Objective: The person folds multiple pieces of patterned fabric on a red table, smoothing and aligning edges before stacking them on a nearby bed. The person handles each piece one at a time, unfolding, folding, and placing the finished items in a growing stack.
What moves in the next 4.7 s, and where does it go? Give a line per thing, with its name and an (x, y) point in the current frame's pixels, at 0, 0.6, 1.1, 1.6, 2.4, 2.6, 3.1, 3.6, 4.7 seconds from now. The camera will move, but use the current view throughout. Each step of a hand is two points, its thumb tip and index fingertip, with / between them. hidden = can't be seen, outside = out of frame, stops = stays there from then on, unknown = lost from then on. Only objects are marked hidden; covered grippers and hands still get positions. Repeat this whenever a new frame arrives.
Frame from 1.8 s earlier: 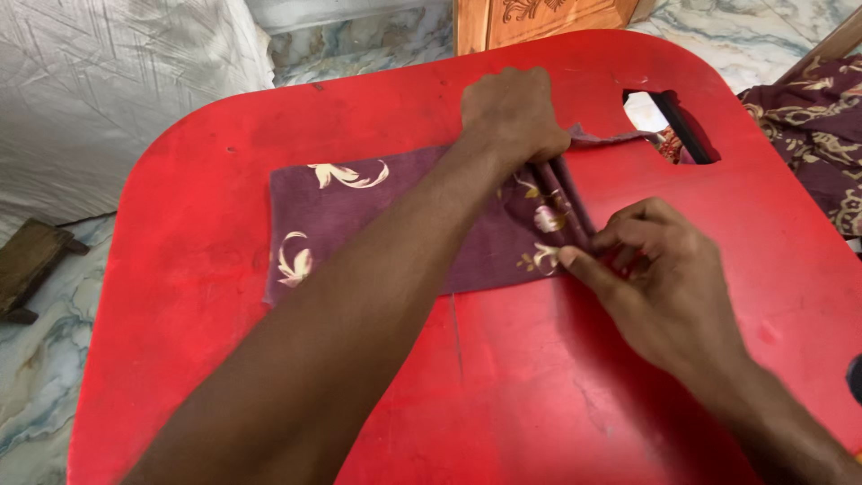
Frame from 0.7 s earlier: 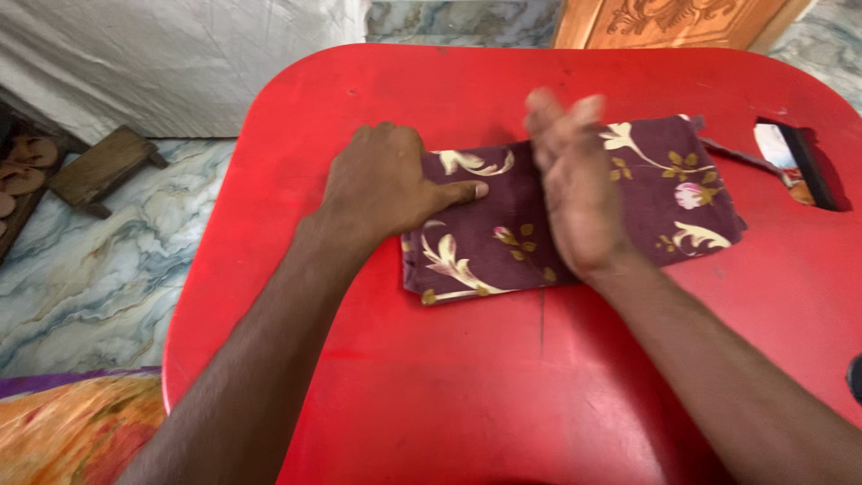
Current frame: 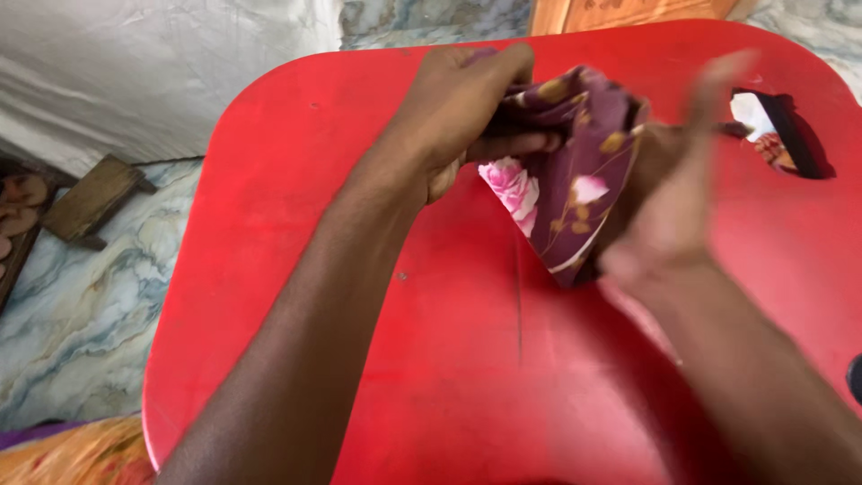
purple rose-print fabric: (572, 172) (623, 153) (637, 160) (601, 212) (490, 188) (501, 202) (498, 196) (436, 224) outside
left hand: (529, 59)/(530, 89) (608, 73)/(576, 91) (619, 88)/(594, 39) (616, 169)/(625, 67) (361, 126)/(412, 158) (446, 145)/(451, 154) (454, 159)/(459, 169) (376, 208)/(367, 196) outside
right hand: (725, 62)/(558, 109) (723, 132)/(664, 122) (726, 137)/(772, 68) (617, 140)/(627, 70) (536, 293)/(509, 252) (572, 165)/(555, 139) (558, 169)/(565, 111) (484, 173)/(512, 98) outside

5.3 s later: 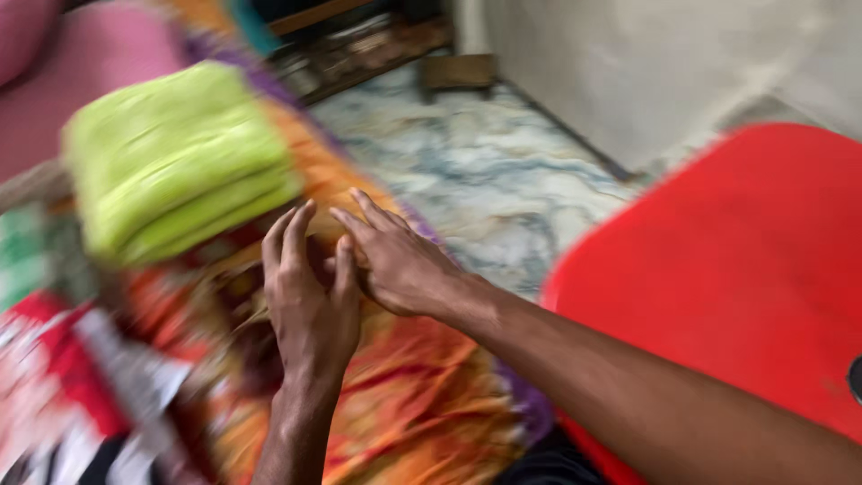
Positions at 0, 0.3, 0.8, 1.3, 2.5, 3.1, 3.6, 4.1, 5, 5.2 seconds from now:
left hand: (341, 241)/(307, 205) (729, 167)/(724, 129) outside outside outside outside outside outside outside outside
right hand: (343, 265)/(337, 208) (682, 201)/(705, 148) outside outside outside outside outside outside outside outside

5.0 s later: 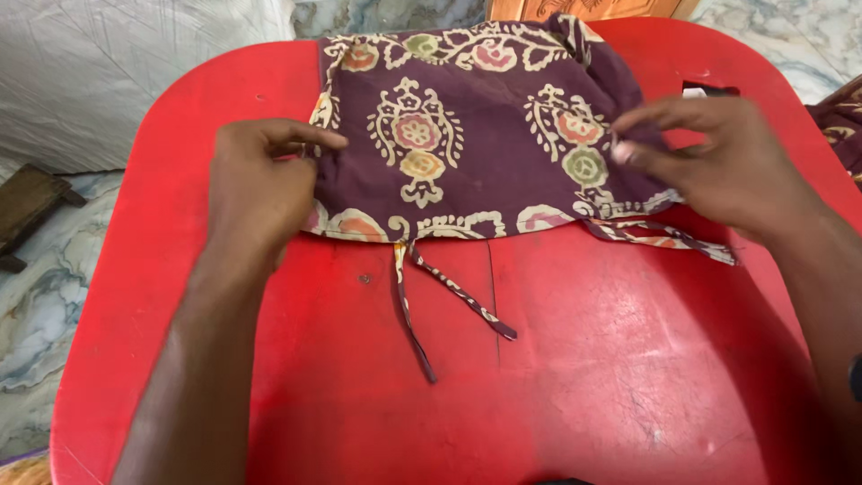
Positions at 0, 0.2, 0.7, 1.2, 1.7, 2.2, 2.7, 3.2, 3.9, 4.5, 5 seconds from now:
purple batik fabric with ties: (478, 135) (489, 110) (491, 153) (480, 162) (476, 153) (471, 148) (482, 163) (482, 179) (497, 174) (486, 152) (500, 133)
left hand: (300, 175)/(334, 144) (302, 125)/(316, 77) (261, 232)/(285, 189) (354, 89)/(307, 60) (317, 48)/(271, 38) (283, 25)/(275, 35) (333, 151)/(309, 109) (415, 211)/(398, 132) (353, 353)/(365, 289) (312, 284)/(320, 248) (286, 133)/(317, 162)
right hand: (632, 153)/(632, 126) (640, 91)/(634, 65) (695, 201)/(678, 138) (541, 158)/(544, 99) (545, 172)/(543, 107) (544, 177)/(536, 116) (557, 174)/(555, 113) (549, 199)/(544, 117) (693, 304)/(686, 263) (706, 201)/(685, 157) (717, 111)/(697, 128)

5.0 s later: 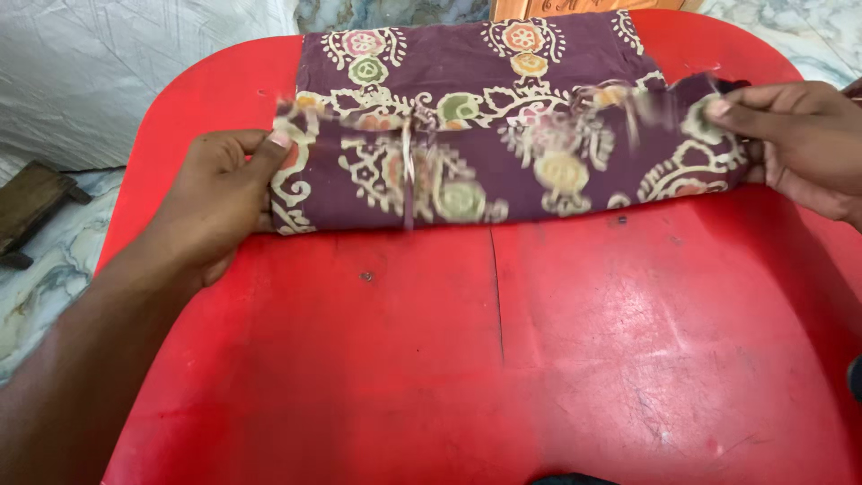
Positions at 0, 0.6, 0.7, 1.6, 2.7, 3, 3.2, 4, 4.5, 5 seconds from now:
purple batik fabric with ties: (498, 132) (490, 110) (483, 123) (480, 133) (493, 127) (491, 115) (490, 113) (477, 164) (495, 145) (487, 136)
left hand: (285, 134)/(317, 162) (234, 61)/(259, 81) (273, 119)/(284, 131) (296, 150)/(272, 148) (455, 200)/(404, 113) (463, 208)/(414, 111) (463, 205)/(407, 106) (452, 221)/(385, 139) (481, 311)/(449, 164) (421, 287)/(448, 234)
right hand: (716, 107)/(697, 125) (696, 49)/(678, 64) (670, 76)/(659, 87) (666, 133)/(695, 128) (566, 135)/(588, 60) (558, 184)/(548, 100) (597, 162)/(593, 83) (585, 177)/(603, 103) (593, 297)/(568, 160) (639, 238)/(598, 195)

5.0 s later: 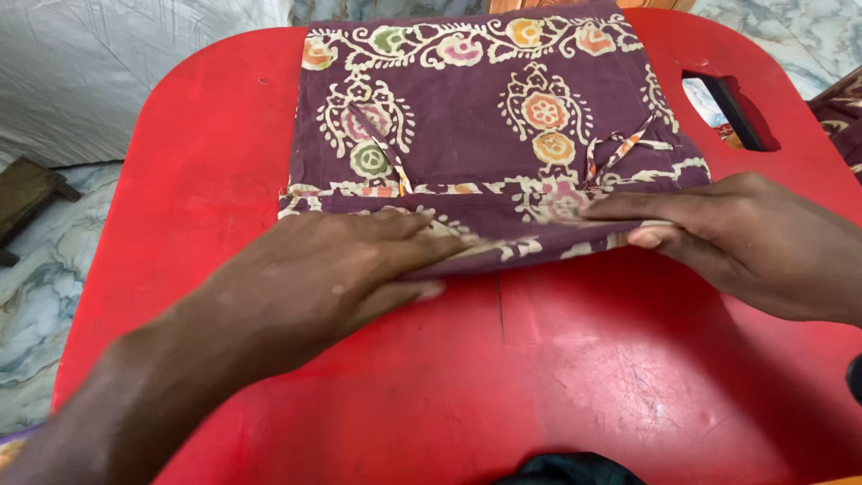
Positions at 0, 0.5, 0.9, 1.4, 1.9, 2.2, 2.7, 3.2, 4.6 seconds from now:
purple batik fabric with ties: (485, 145) (466, 170) (452, 160) (477, 153) (487, 159) (508, 160) (506, 155) (503, 169) (478, 152)
left hand: (415, 298)/(443, 244) (246, 321)/(318, 305) (219, 141)/(238, 161) (280, 135)/(277, 114) (308, 164)/(252, 106) (331, 217)/(260, 102) (317, 264)/(267, 115) (313, 252)/(297, 137) (565, 203)/(521, 130)
right hand: (635, 251)/(594, 207) (700, 232)/(664, 204) outside/(593, 69) (670, 97)/(660, 102) (683, 166)/(695, 105) (755, 211)/(751, 123) (762, 220)/(771, 187) (783, 216)/(767, 183) (614, 153)/(609, 111)

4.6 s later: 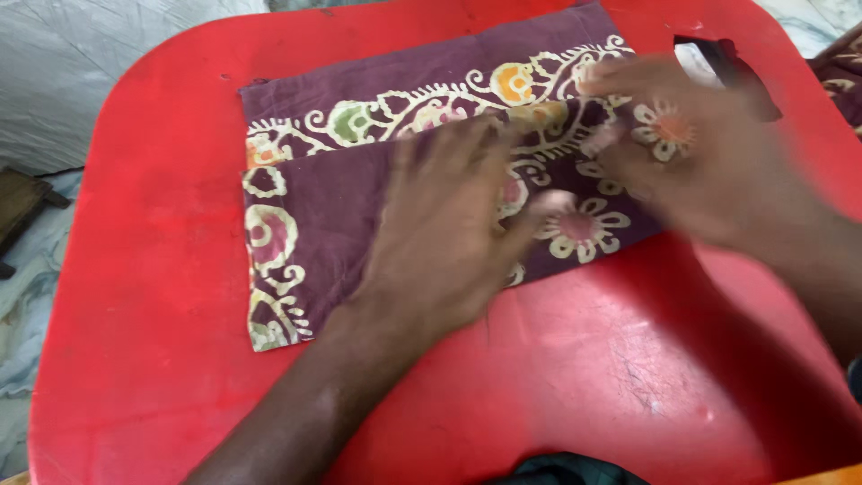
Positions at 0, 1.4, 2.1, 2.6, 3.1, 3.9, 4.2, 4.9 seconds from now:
purple batik fabric with ties: (465, 155) (460, 181) (483, 219) (487, 186) (494, 177) (499, 178) (474, 173) (487, 210)
left hand: (559, 210)/(509, 131) (252, 82)/(246, 63) (302, 221)/(277, 206) (436, 217)/(348, 127) (379, 201)/(335, 131) (335, 199)/(313, 132) (301, 200)/(276, 140) (312, 188)/(262, 185)
right hand: (608, 151)/(602, 107) (619, 43)/(631, 22) (729, 191)/(705, 172) (575, 196)/(609, 97) (453, 216)/(455, 132) (294, 211)/(311, 172) (533, 149)/(559, 52) (527, 111)/(433, 44)

